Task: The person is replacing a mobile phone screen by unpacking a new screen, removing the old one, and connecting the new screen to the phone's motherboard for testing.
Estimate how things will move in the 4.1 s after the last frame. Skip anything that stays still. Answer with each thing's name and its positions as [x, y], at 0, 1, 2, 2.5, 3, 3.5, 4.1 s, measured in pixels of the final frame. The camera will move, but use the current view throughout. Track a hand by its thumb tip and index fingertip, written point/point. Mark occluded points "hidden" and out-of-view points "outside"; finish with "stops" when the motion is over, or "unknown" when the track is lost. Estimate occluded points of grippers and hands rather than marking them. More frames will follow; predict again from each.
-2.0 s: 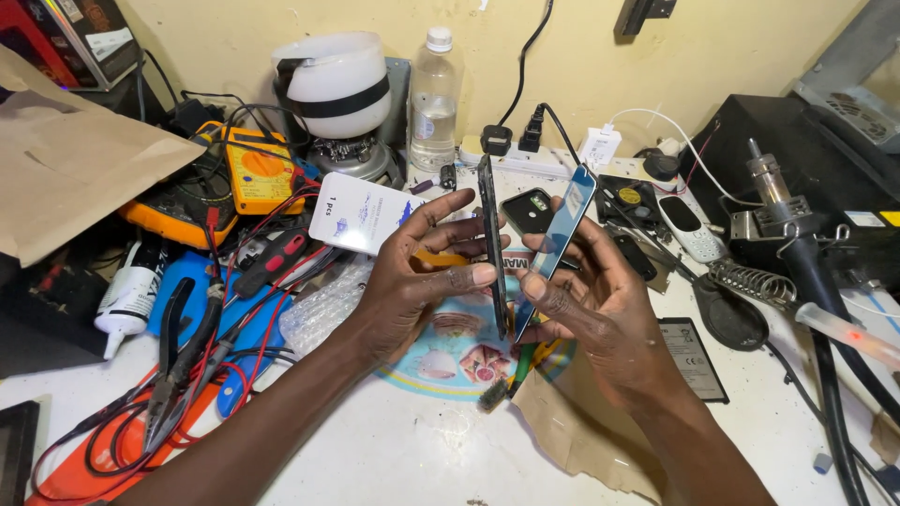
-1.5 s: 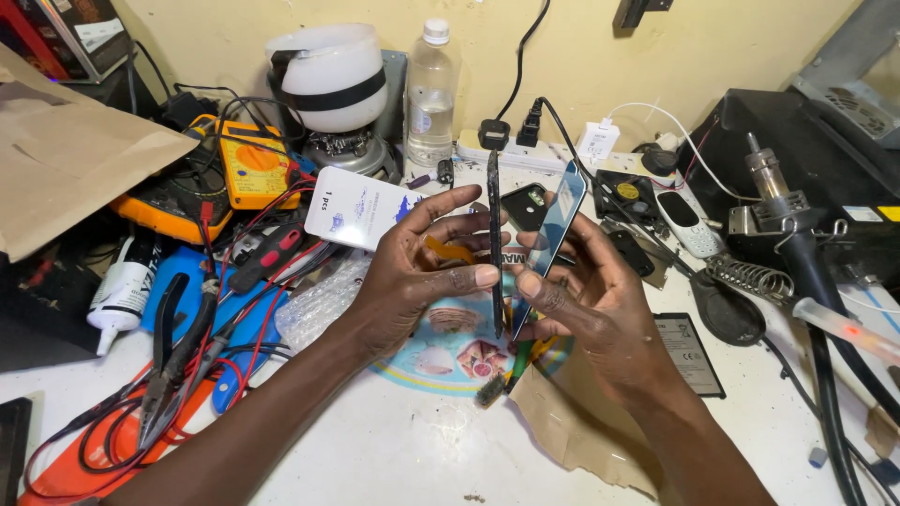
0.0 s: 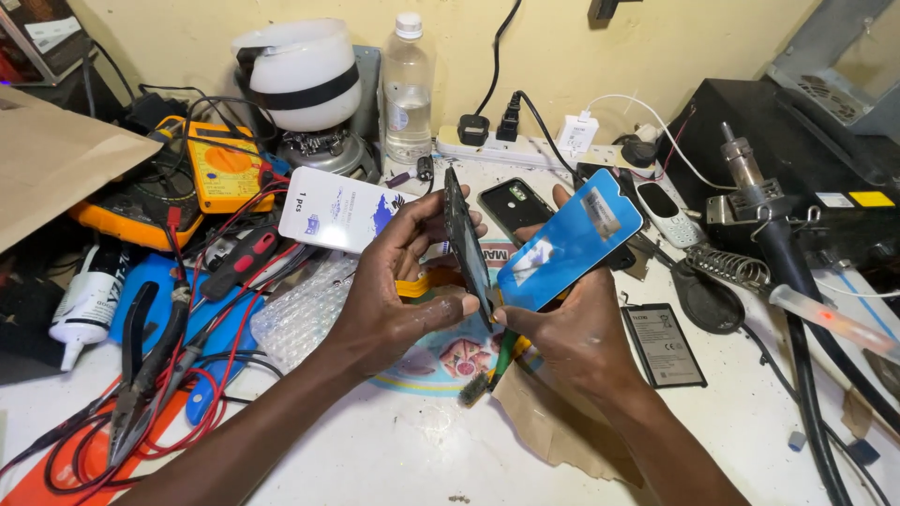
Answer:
opened phone chassis with motherboard: [468, 250] [487, 252] [486, 230] [466, 253] [455, 289] stops
new phone screen with blue backing film: [570, 242] [534, 252] hidden hidden hidden hidden hidden
Tecno phone battery: [662, 344] [662, 344] [662, 344] [662, 344] [647, 343] [645, 347] [626, 339]
left hand: [475, 299]/[457, 191] [490, 291]/[477, 193] [433, 188]/[465, 199] [437, 221]/[453, 226] [448, 229]/[508, 263] [432, 219]/[509, 276] [435, 224]/[515, 283]
right hand: [490, 306]/[562, 192] [496, 336]/[518, 207] [507, 276]/[492, 234] [515, 269]/[496, 258] [682, 319]/[680, 298] [691, 344]/[664, 307] [660, 326]/[645, 295]

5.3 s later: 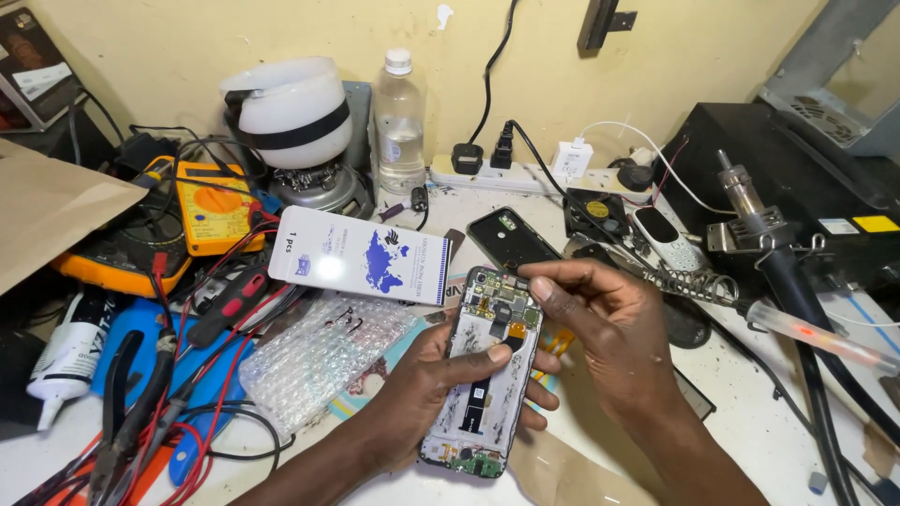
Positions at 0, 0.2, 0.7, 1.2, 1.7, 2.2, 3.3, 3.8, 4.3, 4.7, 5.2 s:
opened phone chassis with motherboard: [481, 372] [476, 365] [435, 322] [449, 315] [447, 315] [436, 307] [462, 316] [454, 329] [470, 356] [474, 363] [474, 370]
left hand: [512, 357]/[532, 328] [507, 345]/[522, 329] [414, 257]/[477, 284] [411, 256]/[428, 244] [412, 241]/[422, 200] [398, 233]/[408, 195] [421, 254]/[411, 211] [433, 273]/[519, 302] [499, 347]/[511, 322] [508, 361]/[513, 329] [501, 363]/[509, 326]
right hand: [538, 287]/[529, 273] [535, 297]/[532, 283] [470, 351]/[461, 331] [484, 339]/[479, 327] [492, 334]/[490, 323] [442, 405]/[495, 256] [479, 354]/[488, 291] [499, 347]/[489, 311] [514, 322]/[511, 281] [506, 336]/[519, 321] [511, 324]/[528, 318]

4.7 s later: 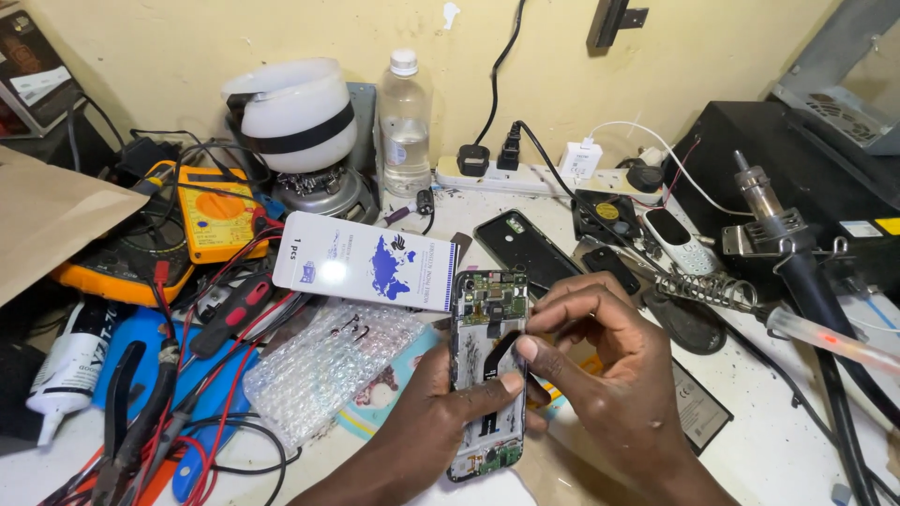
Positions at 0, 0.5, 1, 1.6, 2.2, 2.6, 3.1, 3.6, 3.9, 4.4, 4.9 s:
opened phone chassis with motherboard: [488, 374] [488, 380] [488, 378] [516, 379] [525, 386] [525, 388] [525, 389] [524, 390] [523, 388] [513, 380] [505, 374]
left hand: [524, 372]/[526, 337] [516, 373]/[522, 334] [517, 374]/[510, 313] [509, 361]/[537, 308] [517, 375]/[545, 322] [519, 377]/[543, 321] [522, 377]/[545, 320] [524, 385]/[546, 320] [506, 368]/[534, 325] [496, 357]/[514, 303] [486, 340]/[512, 304]
right hand: [522, 346]/[535, 331] [526, 333]/[544, 327] [509, 344]/[513, 329] [533, 335]/[532, 329] [532, 339]/[529, 326] [532, 339]/[529, 322] [532, 339]/[529, 322] [545, 358]/[524, 324] [550, 343]/[518, 318] [548, 333]/[520, 312] [547, 328]/[515, 308]

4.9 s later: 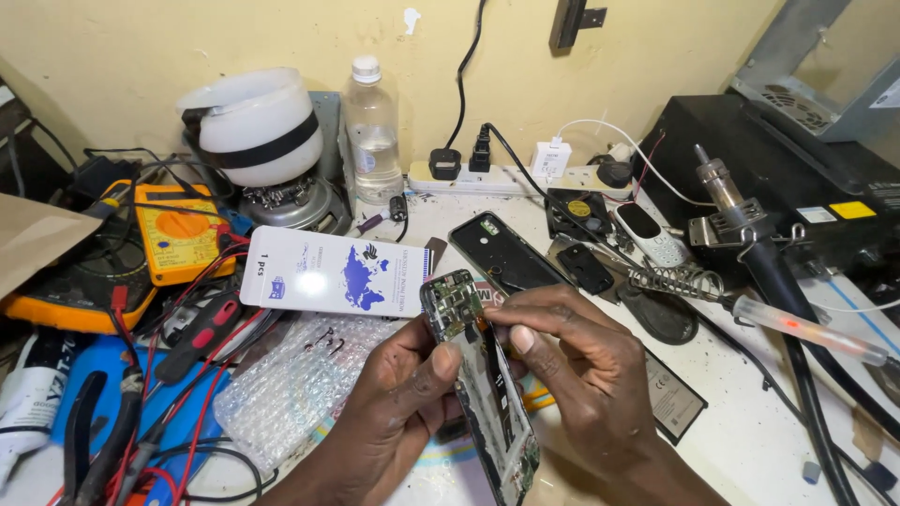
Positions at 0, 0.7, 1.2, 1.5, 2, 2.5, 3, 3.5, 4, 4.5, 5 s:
opened phone chassis with motherboard: [481, 384] [467, 376] [446, 354] [445, 360] [431, 348] [441, 366] [443, 363] [450, 362] [456, 379] [463, 385] [463, 384]
Tecno phone battery: [671, 398] [671, 398] [648, 385] [632, 384] [455, 347] [433, 377] [436, 377] [446, 375] [450, 396] [458, 402] [457, 401]
left hand: [460, 351]/[486, 311] [443, 333]/[478, 308] [402, 294]/[490, 313] [464, 406]/[470, 321] [435, 342]/[439, 306] [401, 296]/[483, 314] [462, 383]/[448, 297] [470, 369]/[472, 310] [480, 372]/[437, 303] [493, 375]/[465, 290] [484, 374]/[450, 299]
right hand: [520, 335]/[488, 315] [516, 345]/[486, 314] [626, 397]/[652, 335] [627, 352]/[628, 312] [495, 320]/[493, 288] [468, 343]/[471, 312] [465, 349]/[473, 316] [478, 344]/[494, 314] [466, 346]/[474, 314] [469, 347]/[465, 309] [472, 343]/[473, 328]

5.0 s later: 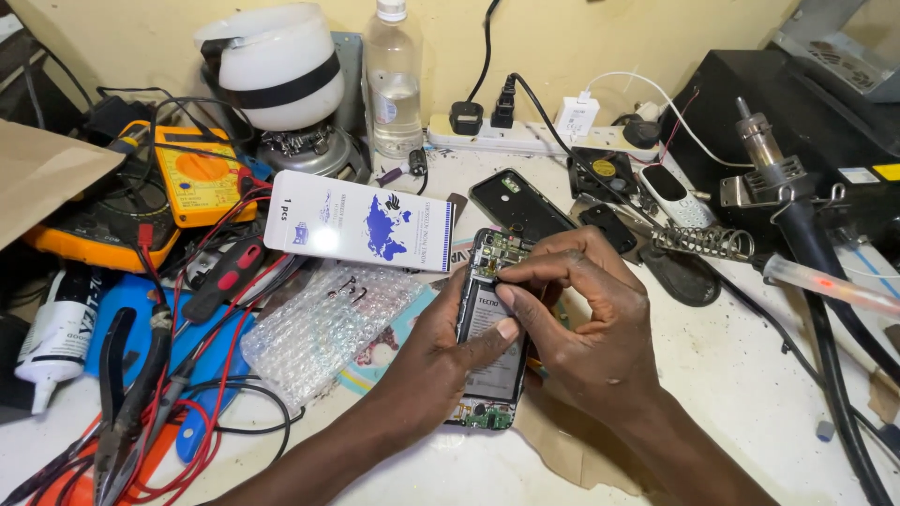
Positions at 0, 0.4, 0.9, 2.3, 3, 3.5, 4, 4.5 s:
opened phone chassis with motherboard: [491, 330] [491, 332] [431, 267] [382, 260] [377, 264] [385, 257] [435, 272] [498, 328]
Tecno phone battery: [491, 342] [491, 344] [432, 276] [390, 262] [387, 266] [393, 262] [437, 279] [497, 342]
left hand: [515, 320]/[474, 251] [515, 323]/[469, 256] [448, 252]/[439, 210] [398, 230]/[373, 190] [389, 231]/[360, 200] [398, 225]/[382, 188] [447, 239]/[442, 207] [524, 305]/[526, 249]
right hand: [503, 288]/[506, 274] [504, 287]/[497, 273] [486, 318]/[478, 302] [449, 337]/[452, 312] [467, 334]/[453, 312] [450, 335]/[463, 310] [511, 294]/[511, 280] [536, 266]/[541, 237]

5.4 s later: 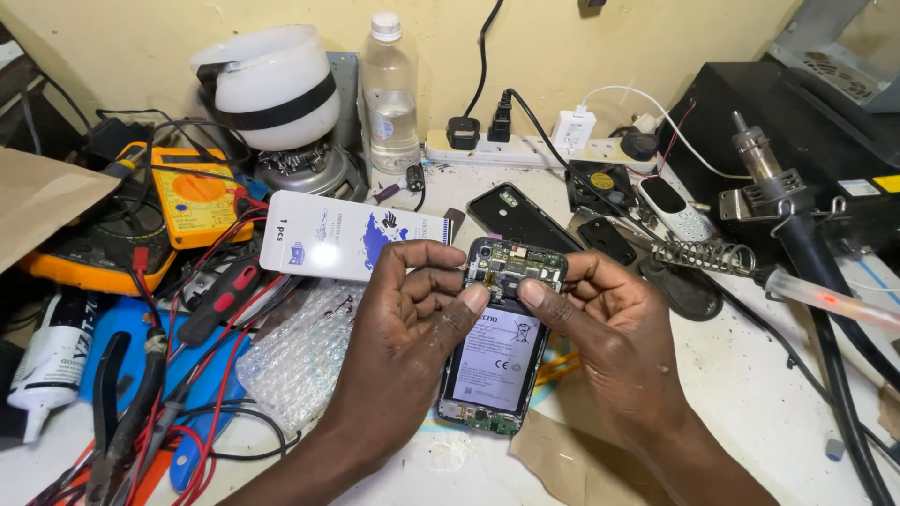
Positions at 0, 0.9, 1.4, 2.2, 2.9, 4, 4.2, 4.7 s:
opened phone chassis with motherboard: [501, 337] [503, 342] [496, 345] [503, 333] [499, 327] [485, 330] [472, 332] [452, 325]
Tecno phone battery: [496, 358] [496, 363] [491, 367] [496, 353] [494, 347] [484, 348] [473, 353] hidden
left hand: [478, 292]/[460, 263] [476, 301]/[457, 267] [476, 303]/[476, 264] [506, 328]/[503, 283] [503, 325]/[493, 248] [465, 292]/[532, 316] [470, 299]/[502, 257] [456, 291]/[461, 287]
right hand: [527, 290]/[539, 291] [525, 296]/[542, 294] [517, 305]/[533, 295] [530, 286]/[543, 282] [553, 294]/[554, 266] [540, 290]/[539, 269] [523, 287]/[514, 277] [572, 264]/[565, 252]

